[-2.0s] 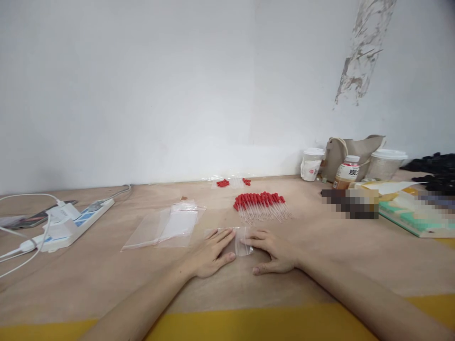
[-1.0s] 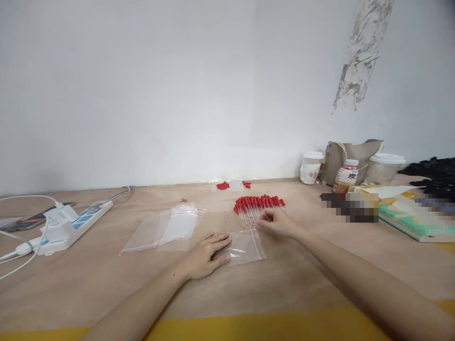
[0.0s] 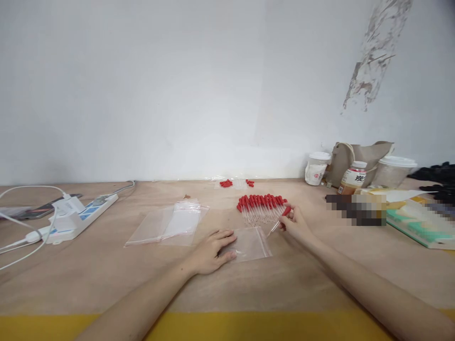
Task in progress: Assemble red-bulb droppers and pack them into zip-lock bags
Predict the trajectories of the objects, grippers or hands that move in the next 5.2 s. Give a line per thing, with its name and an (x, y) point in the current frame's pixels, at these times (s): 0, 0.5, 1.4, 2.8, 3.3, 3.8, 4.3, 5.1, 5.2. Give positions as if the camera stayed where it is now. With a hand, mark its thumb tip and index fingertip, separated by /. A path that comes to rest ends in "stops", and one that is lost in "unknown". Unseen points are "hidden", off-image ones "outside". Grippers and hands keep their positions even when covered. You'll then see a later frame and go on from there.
red-bulb dropper: (279, 222) (262, 240) (249, 248) stops
red-bulb dropper: hidden hidden hidden (272, 230) (252, 241) (248, 244) stops
red-bulb dropper: hidden hidden hidden hidden hidden hidden (258, 203) (261, 236) (259, 237)
right hand: (279, 216)/(284, 204) (275, 235)/(274, 232) (268, 213)/(269, 213) (278, 222)/(283, 221) (264, 241)/(258, 239) (266, 210)/(265, 210) (262, 205)/(261, 196) (273, 226)/(277, 225) (272, 233)/(274, 231)

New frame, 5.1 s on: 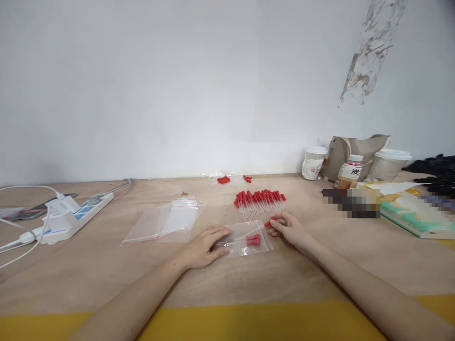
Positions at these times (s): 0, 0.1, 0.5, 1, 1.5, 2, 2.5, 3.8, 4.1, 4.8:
red-bulb dropper: (257, 230) (255, 232) (246, 234) (242, 232) (242, 232) (242, 232) (242, 232) hidden hidden hidden
red-bulb dropper: hidden hidden hidden hidden (257, 195) (275, 217) (262, 225) hidden hidden hidden
red-bulb dropper: hidden hidden hidden hidden hidden hidden hidden hidden (272, 205) (273, 219)
right hand: (269, 221)/(273, 220) (268, 227)/(270, 226) (262, 229)/(261, 225) (255, 204)/(255, 201) (259, 200)/(259, 189) (275, 211)/(283, 206) (270, 218)/(275, 216) (254, 204)/(253, 197) (270, 205)/(272, 191) (271, 216)/(282, 210)

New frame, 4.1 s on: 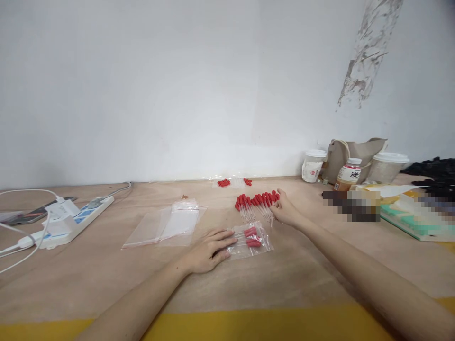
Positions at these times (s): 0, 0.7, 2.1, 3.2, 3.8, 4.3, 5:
clear zip-lock bag: (247, 240) (249, 240) (249, 244) (213, 212) stops
clear zip-lock bag: hidden hidden hidden hidden (165, 226) (188, 233) (232, 247)
red-bulb dropper: (273, 208) (274, 222) (244, 236) hidden hidden hidden hidden
right hand: (271, 208)/(272, 194) (272, 219)/(282, 213) (262, 225)/(264, 228) (270, 226)/(272, 230) (269, 229)/(272, 233) (269, 231)/(271, 234) (268, 232)/(270, 237)

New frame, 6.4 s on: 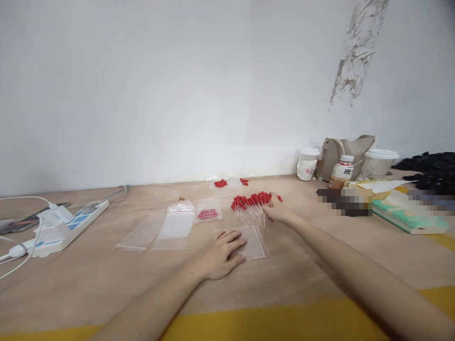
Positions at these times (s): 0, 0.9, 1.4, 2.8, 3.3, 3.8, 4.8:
red-bulb dropper: (267, 212) (258, 236) (252, 236) (254, 250) stops
red-bulb dropper: hidden hidden hidden hidden hidden (267, 230) (251, 243)
left hand: (245, 258)/(248, 240) (246, 256)/(247, 234) (245, 254)/(248, 234) (234, 256)/(244, 250) (233, 256)/(244, 250) (233, 255)/(240, 235) (234, 256)/(242, 239)
right hand: (262, 209)/(264, 197) (267, 229)/(271, 227) (261, 236)/(263, 233) (259, 203)/(259, 196) unknown

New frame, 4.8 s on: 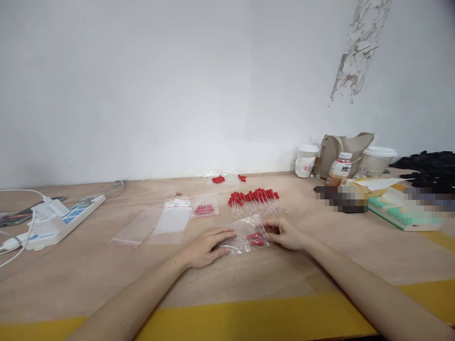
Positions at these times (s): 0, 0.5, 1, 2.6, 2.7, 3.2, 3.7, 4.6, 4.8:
red-bulb dropper: hidden (264, 201) (265, 202) (245, 235) (244, 236) (244, 236) (244, 236) hidden hidden
red-bulb dropper: hidden hidden hidden hidden hidden hidden hidden (256, 226) (247, 233)
left hand: (229, 250)/(238, 234) (228, 250)/(231, 246) (228, 250)/(235, 241) (228, 251)/(237, 236) stops
right hand: (263, 237)/(256, 230) (263, 198)/(264, 195) (262, 198)/(263, 196) (264, 223)/(264, 218) (267, 210)/(267, 208) (256, 202)/(256, 196) unknown

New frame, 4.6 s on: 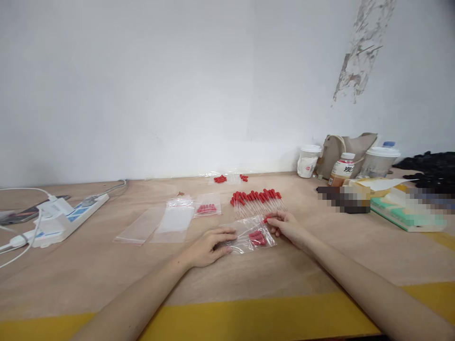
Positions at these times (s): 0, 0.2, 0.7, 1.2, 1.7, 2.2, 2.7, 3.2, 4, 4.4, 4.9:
red-bulb dropper: (259, 225) (250, 233) (246, 234) (245, 234) (245, 234) (245, 234) (245, 234) hidden hidden hidden hidden
red-bulb dropper: hidden hidden hidden hidden hidden (273, 206) (260, 224) (248, 231) (248, 231) (248, 231) hidden
right hand: (265, 221)/(267, 219) (262, 227)/(266, 225) (259, 227)/(254, 225) (266, 216)/(265, 214) (260, 203)/(260, 200) (270, 203)/(277, 188) (268, 214)/(270, 212) (259, 224)/(264, 221) (261, 223)/(265, 225) (262, 220)/(257, 224) (258, 234)/(254, 230)

